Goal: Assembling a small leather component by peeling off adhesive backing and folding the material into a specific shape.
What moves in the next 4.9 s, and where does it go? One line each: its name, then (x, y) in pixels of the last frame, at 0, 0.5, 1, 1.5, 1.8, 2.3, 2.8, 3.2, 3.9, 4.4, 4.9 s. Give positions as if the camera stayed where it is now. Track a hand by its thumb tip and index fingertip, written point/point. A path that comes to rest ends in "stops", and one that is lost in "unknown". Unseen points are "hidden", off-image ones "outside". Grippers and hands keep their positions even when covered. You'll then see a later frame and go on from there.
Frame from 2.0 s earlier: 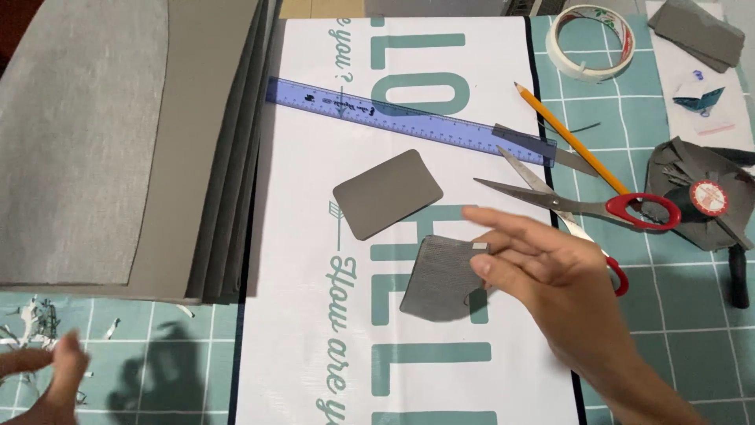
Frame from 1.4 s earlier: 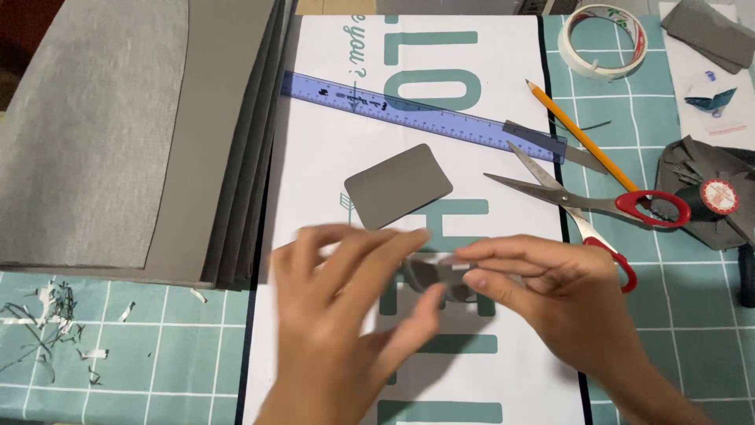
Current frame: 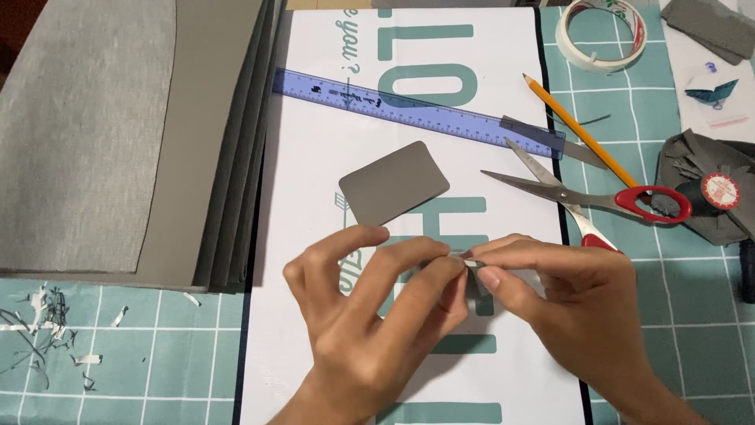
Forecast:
left hand: (454, 253)/(454, 267) (448, 246)/(459, 258) (457, 250)/(454, 264) (460, 253)/(456, 264) (470, 257)/(462, 261) (459, 254)/(458, 258) (468, 256)/(457, 262) (457, 247)/(455, 253) (460, 242)/(460, 251) (468, 262)/(458, 260) (124, 342)/(127, 330)
right hand: (484, 273)/(471, 270) (473, 277)/(471, 267) (476, 277)/(471, 270) (479, 273)/(474, 271) (481, 273)/(476, 268) (479, 271)/(472, 264) (481, 268)/(473, 264) (480, 269)/(471, 261) (477, 267)/(472, 260) (484, 264)/(473, 262) (490, 228)/(480, 223)

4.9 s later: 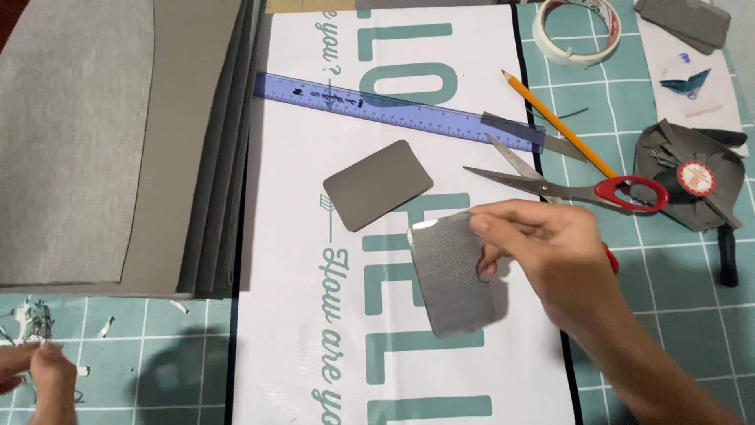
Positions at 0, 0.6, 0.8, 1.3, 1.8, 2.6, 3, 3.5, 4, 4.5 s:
gray leather piece with thumb notch: (452, 274) (447, 261) (446, 273) (436, 259) (447, 297) (458, 289) (442, 293) (446, 275) (462, 222) (471, 217)
left hand: (116, 354)/(119, 341) (315, 291)/(320, 266) (428, 317)/(452, 312) (421, 309)/(441, 314) (377, 254)/(408, 251) (375, 250)/(389, 243) (400, 250)/(407, 243) (405, 249)/(376, 201) (420, 276)/(424, 276) (413, 276)/(432, 280)
right hand: (474, 224)/(464, 220) (463, 203)/(453, 205) (462, 217)/(449, 224) (455, 257)/(440, 217) (451, 278)/(438, 261) (446, 266)/(447, 248) (441, 274)/(435, 251) (445, 258)/(437, 236) (469, 216)/(487, 212) (482, 208)/(499, 198)

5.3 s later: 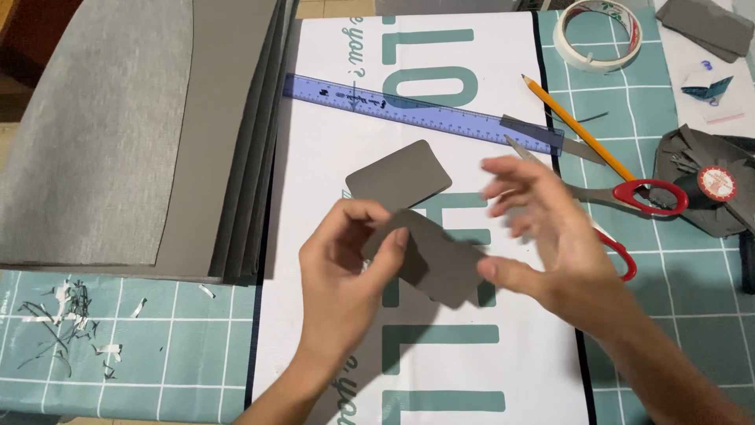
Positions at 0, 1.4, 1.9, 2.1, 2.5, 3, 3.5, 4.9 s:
gray leather piece with thumb notch: (429, 256) (446, 251) (435, 267) (443, 243) (433, 255) (429, 257) (430, 264) (430, 265)
left hand: (401, 229)/(393, 226) (380, 275)/(374, 259) (398, 292)/(387, 287) (390, 295)/(371, 279) (408, 345)/(393, 300) (406, 339)/(390, 300) stops
right hand: (480, 265)/(487, 167) (461, 259)/(459, 194) (467, 262)/(456, 207) (474, 250)/(470, 202) (464, 261)/(465, 200) (461, 261)/(465, 202) (464, 262)/(463, 203) (464, 266)/(468, 198)

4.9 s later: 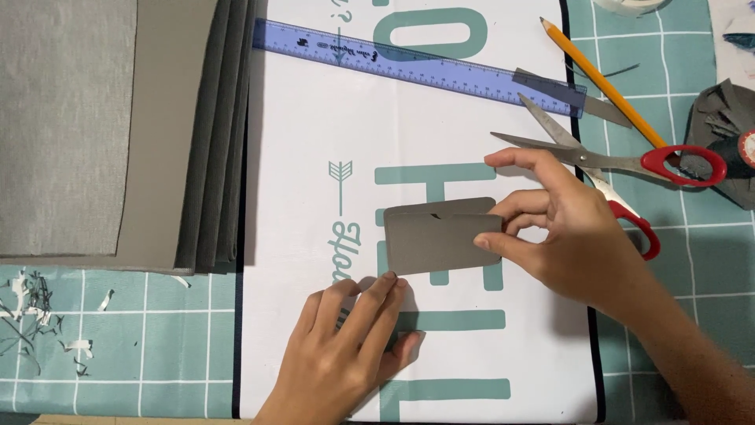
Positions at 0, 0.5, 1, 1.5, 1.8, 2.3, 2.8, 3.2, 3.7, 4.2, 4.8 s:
right hand: (480, 244)/(485, 164) (484, 240)/(489, 165) (480, 244)/(483, 168) (480, 244)/(483, 165) (479, 243)/(482, 164) (479, 244)/(482, 166) (480, 248)/(485, 150) (478, 246)/(481, 159) (478, 246)/(479, 162) (477, 246)/(480, 158) (478, 252)/(489, 144)

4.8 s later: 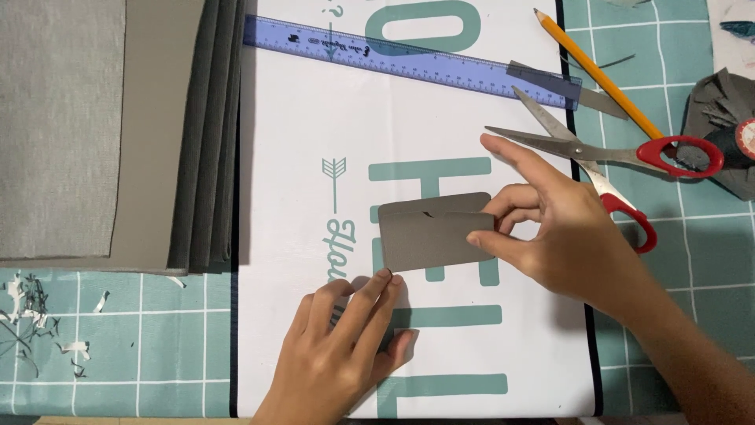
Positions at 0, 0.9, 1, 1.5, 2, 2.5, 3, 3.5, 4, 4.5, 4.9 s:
right hand: (476, 248)/(485, 139) (476, 236)/(481, 214) (480, 219)/(482, 215) (490, 202)/(486, 213) (488, 226)/(490, 230) (501, 220)/(496, 230) (499, 219)/(501, 234) (496, 218)/(497, 230) (495, 218)/(497, 232) (499, 219)/(503, 236) (498, 221)/(504, 237)

